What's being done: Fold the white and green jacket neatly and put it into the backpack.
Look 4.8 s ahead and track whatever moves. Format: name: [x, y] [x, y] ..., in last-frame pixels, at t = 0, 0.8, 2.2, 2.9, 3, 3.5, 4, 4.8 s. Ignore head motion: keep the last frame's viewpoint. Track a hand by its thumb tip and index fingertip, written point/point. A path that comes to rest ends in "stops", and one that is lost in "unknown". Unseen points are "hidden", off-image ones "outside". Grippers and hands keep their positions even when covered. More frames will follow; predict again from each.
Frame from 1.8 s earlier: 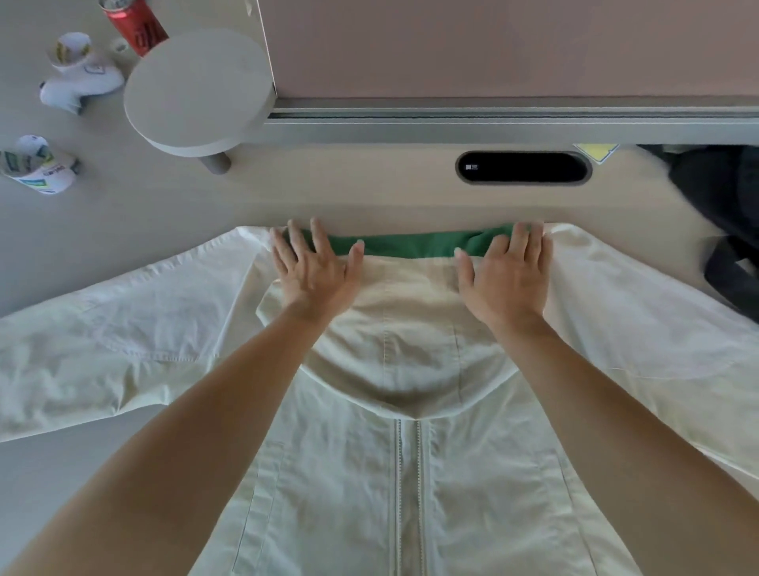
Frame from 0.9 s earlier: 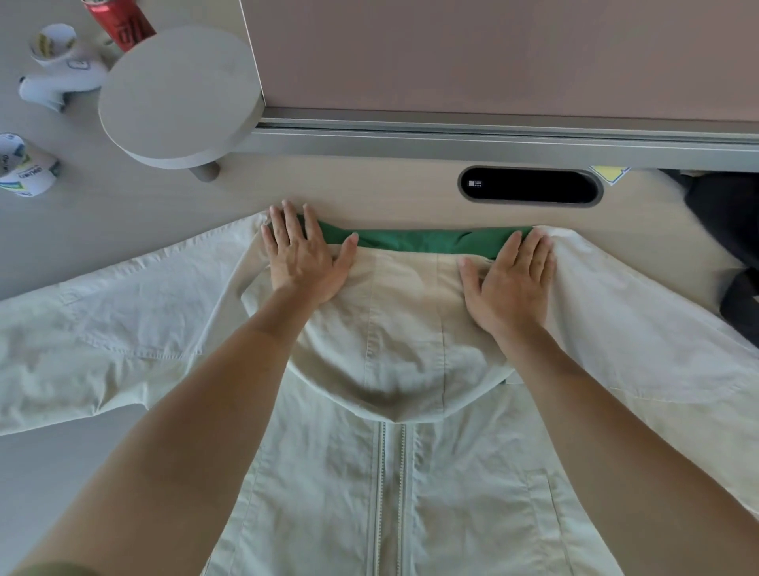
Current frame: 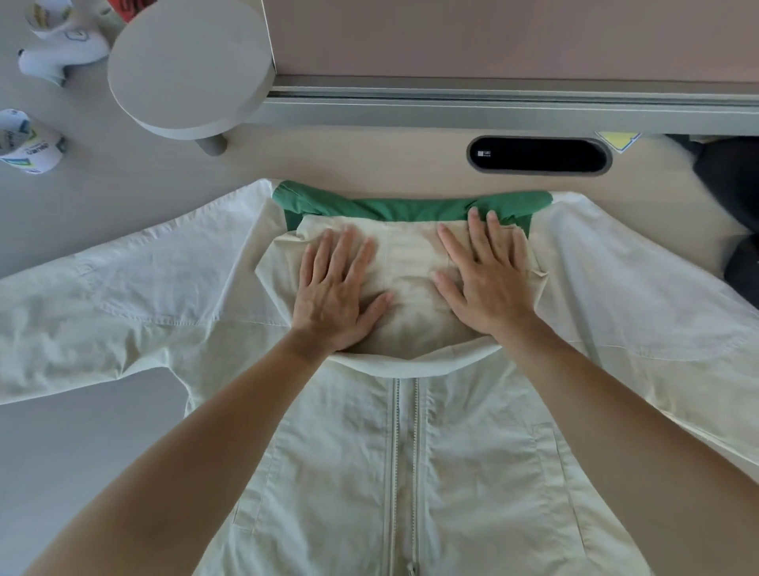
white and green jacket: [406, 398] [398, 412] outside [360, 463] [366, 452] [385, 418] [407, 382] [407, 393]
left hand: [390, 295]/[364, 244] [321, 322]/[305, 271] [23, 308]/[15, 203] [203, 386]/[213, 338] [205, 397]/[214, 344] [287, 343]/[265, 290] [349, 316]/[326, 262] [563, 422]/[579, 374]
right hand: [435, 271]/[446, 227] [365, 348]/[368, 297] unknown

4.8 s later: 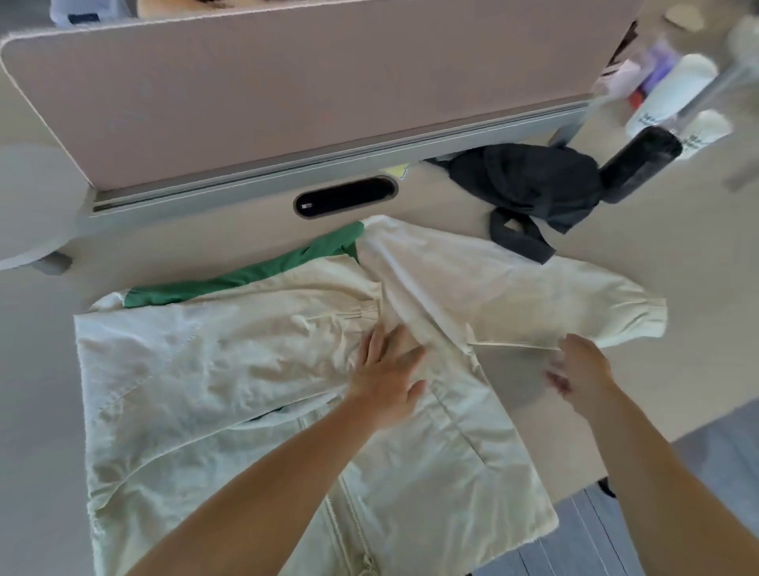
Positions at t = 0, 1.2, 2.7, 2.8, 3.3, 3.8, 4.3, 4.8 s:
white and green jacket: [302, 410] [306, 419] [355, 397] [344, 399] [319, 416] [313, 415] [304, 405] [296, 411]
left hand: [424, 377]/[424, 339] [218, 384]/[221, 376] [425, 262]/[408, 227] [427, 271]/[410, 232] [288, 360]/[237, 336] [254, 347]/[208, 321] [262, 339]/[230, 313] [182, 514]/[134, 499]
right hand: [554, 338]/[555, 333] [365, 399]/[338, 375] [464, 333]/[470, 314] [463, 334]/[463, 314] [417, 309]/[412, 293] [288, 335]/[284, 301] [292, 332]/[290, 299] [396, 364]/[403, 342]

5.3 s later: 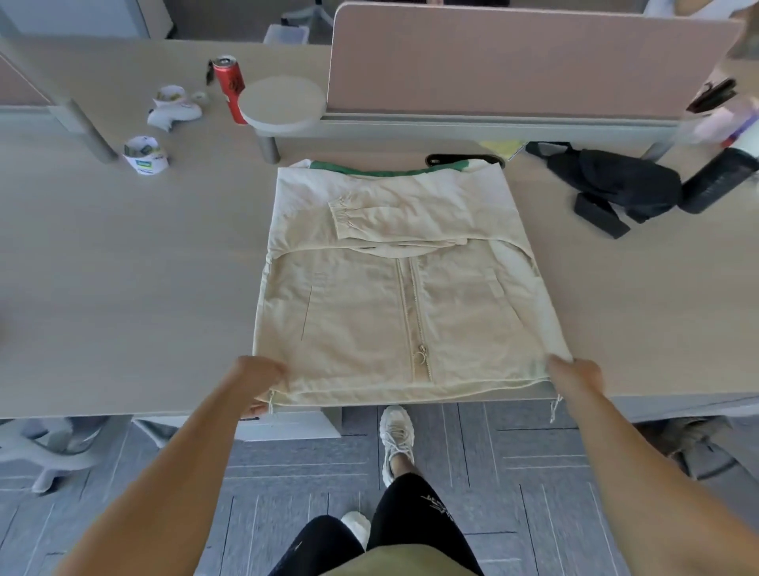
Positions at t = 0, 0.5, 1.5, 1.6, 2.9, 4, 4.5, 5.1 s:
white and green jacket: [406, 279] [400, 310] [409, 249] [407, 227] [405, 227] [402, 226] [402, 265] [402, 281]
left hand: [279, 376]/[280, 370] [256, 411]/[264, 414] [242, 245]/[246, 245] [240, 210]/[245, 209] [267, 182]/[257, 177] [404, 191]/[390, 181] [392, 233]/[361, 219] [388, 234]/[370, 248]
right hand: [552, 364]/[558, 372] [566, 398]/[566, 410] [574, 224]/[577, 231] [568, 185]/[564, 189] [435, 198]/[441, 190] [412, 239]/[412, 216] [433, 241]/[428, 241] [453, 285]/[463, 289]

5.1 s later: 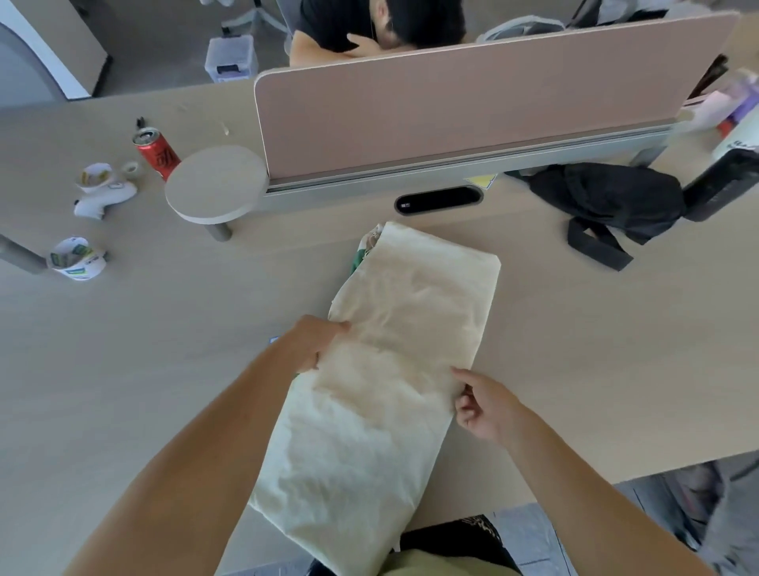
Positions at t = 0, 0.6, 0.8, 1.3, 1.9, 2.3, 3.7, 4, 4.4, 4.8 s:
white and green jacket: [385, 380] [392, 391] [409, 369] [432, 333] [439, 253] [431, 352] [414, 337] [398, 330] [399, 328] [398, 299]
left hand: [361, 328]/[345, 339] [341, 311]/[332, 318] [351, 288]/[342, 297] [357, 251]/[360, 279] [371, 298]/[371, 311] [363, 404]/[353, 415] [365, 279]/[350, 284] [364, 235]/[366, 232] [408, 336]/[376, 304] [384, 285]/[361, 261]
right hand: [445, 376]/[456, 380] [475, 337]/[472, 340] [501, 299]/[497, 304] [517, 207]/[511, 216] [506, 274]/[507, 288] [497, 388]/[503, 402] [427, 308]/[426, 285] [424, 301]/[443, 301] [406, 308]/[399, 288] [396, 271]/[398, 240]

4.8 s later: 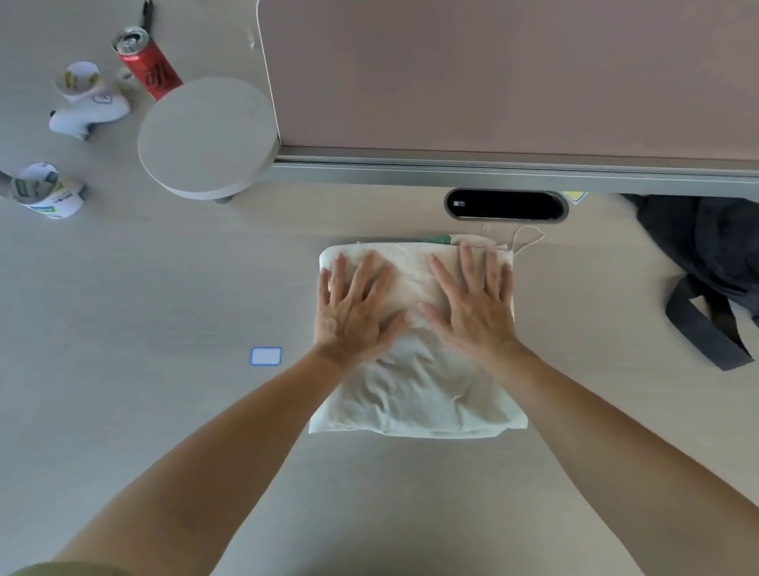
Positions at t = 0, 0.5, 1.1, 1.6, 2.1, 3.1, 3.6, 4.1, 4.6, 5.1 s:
white and green jacket: [417, 338] [413, 313] [415, 307] [415, 310] [411, 300] [409, 325] [299, 398] outside hidden hidden
left hand: [403, 317]/[383, 273] [398, 281]/[385, 244] [406, 334]/[399, 285] [398, 313]/[390, 274] [395, 301]/[385, 260] [364, 332]/[355, 290] [242, 415]/[211, 362] outside unknown
right hand: [423, 304]/[437, 258] [420, 274]/[429, 234] [433, 341]/[444, 297] [426, 320]/[439, 271] [401, 304]/[401, 260] [453, 334]/[462, 288] [358, 372]/[355, 328] outside unknown

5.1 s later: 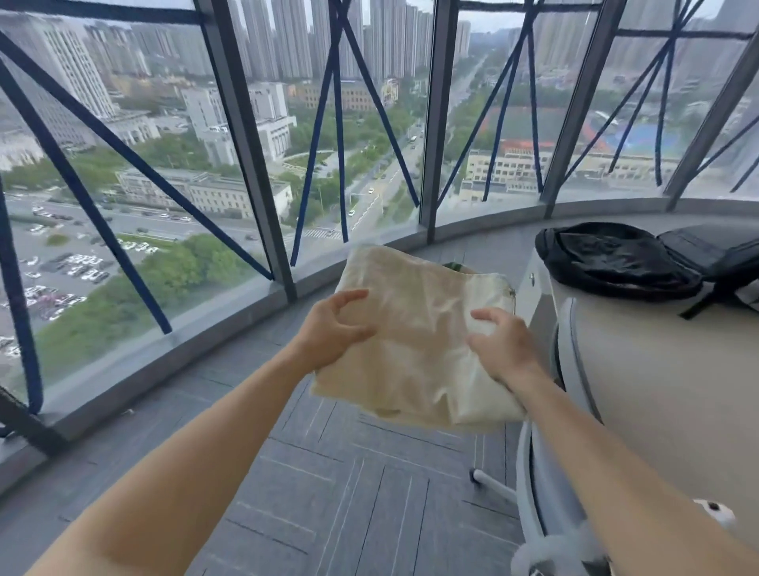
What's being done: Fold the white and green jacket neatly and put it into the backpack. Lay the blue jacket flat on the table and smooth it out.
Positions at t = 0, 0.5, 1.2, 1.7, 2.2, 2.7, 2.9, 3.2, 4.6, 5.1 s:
white and green jacket: [417, 338] [402, 242] [442, 185] [497, 186] [574, 223] [615, 272] [609, 284] [608, 291] [633, 299] [633, 299]
left hand: [377, 328]/[370, 291] [372, 225]/[369, 203] [425, 165]/[425, 146] [478, 161]/[480, 146] [555, 177]/[572, 173] [606, 227]/[628, 215] [597, 239]/[622, 228] [584, 247]/[606, 251] [619, 224]/[618, 234] [495, 232]/[500, 240]
right hand: [475, 335]/[471, 311] [435, 230]/[436, 219] [463, 179]/[465, 173] [510, 175]/[535, 166] [577, 201]/[612, 204] [624, 250]/[657, 255] [617, 260]/[641, 267] [595, 254]/[621, 257] [600, 233]/[589, 231] [443, 237]/[440, 247]

